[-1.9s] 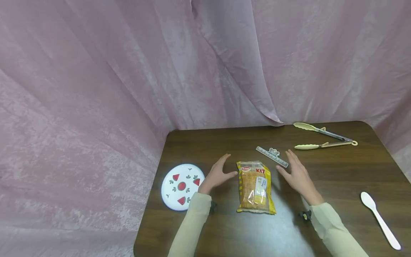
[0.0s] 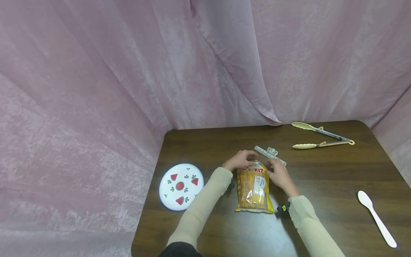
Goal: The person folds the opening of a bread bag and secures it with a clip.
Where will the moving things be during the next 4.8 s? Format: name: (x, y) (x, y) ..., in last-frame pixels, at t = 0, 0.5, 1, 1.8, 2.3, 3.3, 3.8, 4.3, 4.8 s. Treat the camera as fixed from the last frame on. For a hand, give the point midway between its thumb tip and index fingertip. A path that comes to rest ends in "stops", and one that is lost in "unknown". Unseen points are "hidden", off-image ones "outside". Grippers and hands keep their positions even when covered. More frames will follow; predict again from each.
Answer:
right hand: (264, 166) (263, 167) (261, 168) (263, 170) (259, 169) (260, 167) (259, 172) (262, 174) (262, 174)

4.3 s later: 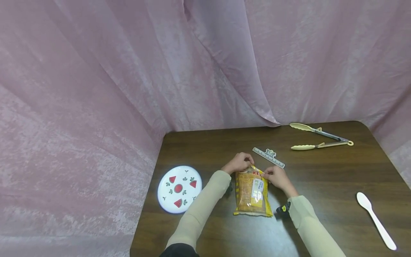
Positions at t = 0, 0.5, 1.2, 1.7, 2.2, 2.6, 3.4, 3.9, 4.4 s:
right hand: (260, 176) (260, 176) (260, 175) (260, 175) (261, 176) (260, 175) (269, 154) (268, 149) (267, 150)

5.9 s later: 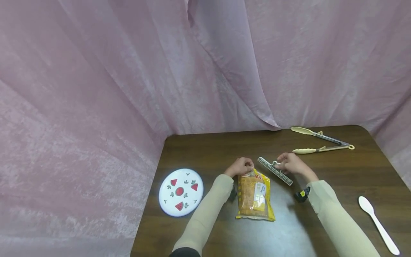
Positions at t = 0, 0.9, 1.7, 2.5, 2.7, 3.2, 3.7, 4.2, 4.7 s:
white bag clip: (275, 170) (274, 176) (271, 179) (271, 180) (272, 180) (273, 179) (274, 179) (270, 177) (266, 174)
left hand: (251, 167) (252, 167) (251, 167) (252, 167) (249, 165) (243, 164) stops
right hand: (274, 165) (272, 172) (269, 176) (269, 178) (270, 179) (271, 178) (272, 177) (269, 174) (265, 171)

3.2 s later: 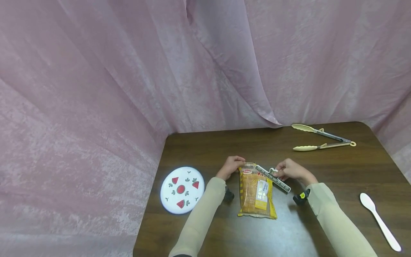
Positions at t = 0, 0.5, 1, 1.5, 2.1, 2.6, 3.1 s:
white bag clip: (274, 177) (274, 176) (271, 175) (266, 171) stops
right hand: (272, 175) (272, 175) (270, 172) (266, 168) stops

